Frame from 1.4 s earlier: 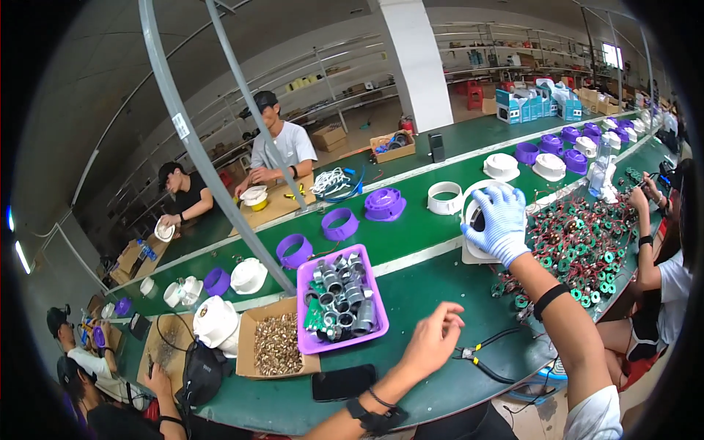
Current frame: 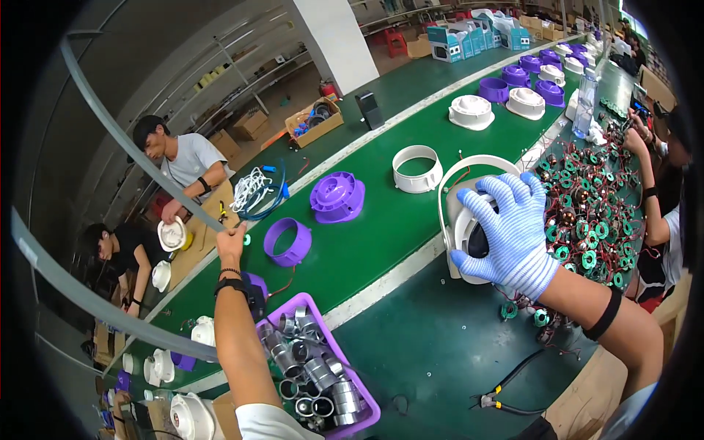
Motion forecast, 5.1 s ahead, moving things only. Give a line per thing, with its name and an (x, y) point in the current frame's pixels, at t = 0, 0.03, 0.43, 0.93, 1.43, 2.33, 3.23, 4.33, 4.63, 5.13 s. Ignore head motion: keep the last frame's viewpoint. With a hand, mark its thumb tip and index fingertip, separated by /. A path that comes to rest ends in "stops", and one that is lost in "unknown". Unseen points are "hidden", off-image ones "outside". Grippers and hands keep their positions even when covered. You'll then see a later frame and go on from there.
green ring circuit board with wires: (246, 239) (243, 238) (227, 246) (606, 278) hidden hidden hidden hidden hidden hidden
green ring circuit board with wires: hidden hidden hidden hidden hidden hidden hidden (532, 342) (558, 260) hidden
left hand: (247, 226)/(241, 236) (240, 224)/(236, 235) (225, 222)/(228, 228) (606, 253)/(599, 244) (567, 223)/(566, 223) (260, 276)/(250, 273) (224, 287)/(215, 283) (533, 318)/(522, 333) (563, 268)/(559, 251) (568, 405)/(575, 392)
right hand: (462, 253)/(469, 197) (461, 254)/(469, 196) (444, 251)/(452, 197) (446, 232)/(452, 188) (440, 238)/(447, 185) (454, 243)/(462, 188) (461, 238)/(471, 190) (443, 217)/(440, 191) (435, 226)/(434, 197) (443, 204)/(459, 177)

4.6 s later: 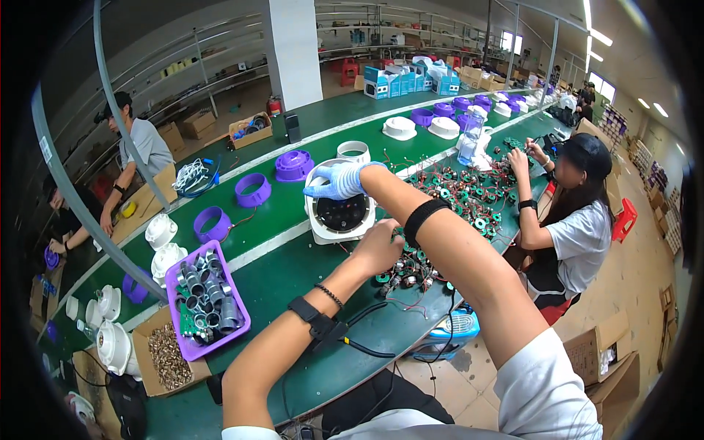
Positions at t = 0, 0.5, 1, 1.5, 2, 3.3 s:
left hand: (400, 238)/(402, 229) (426, 360)/(433, 350) (432, 396)/(434, 388) (432, 395)/(434, 387) (434, 394)/(434, 384) (412, 400)/(412, 392)
right hand: (305, 197)/(314, 185) (314, 186)/(332, 173) (319, 189)/(336, 171) (325, 174)/(342, 163) (339, 157)/(352, 139) (313, 176)/(327, 170)

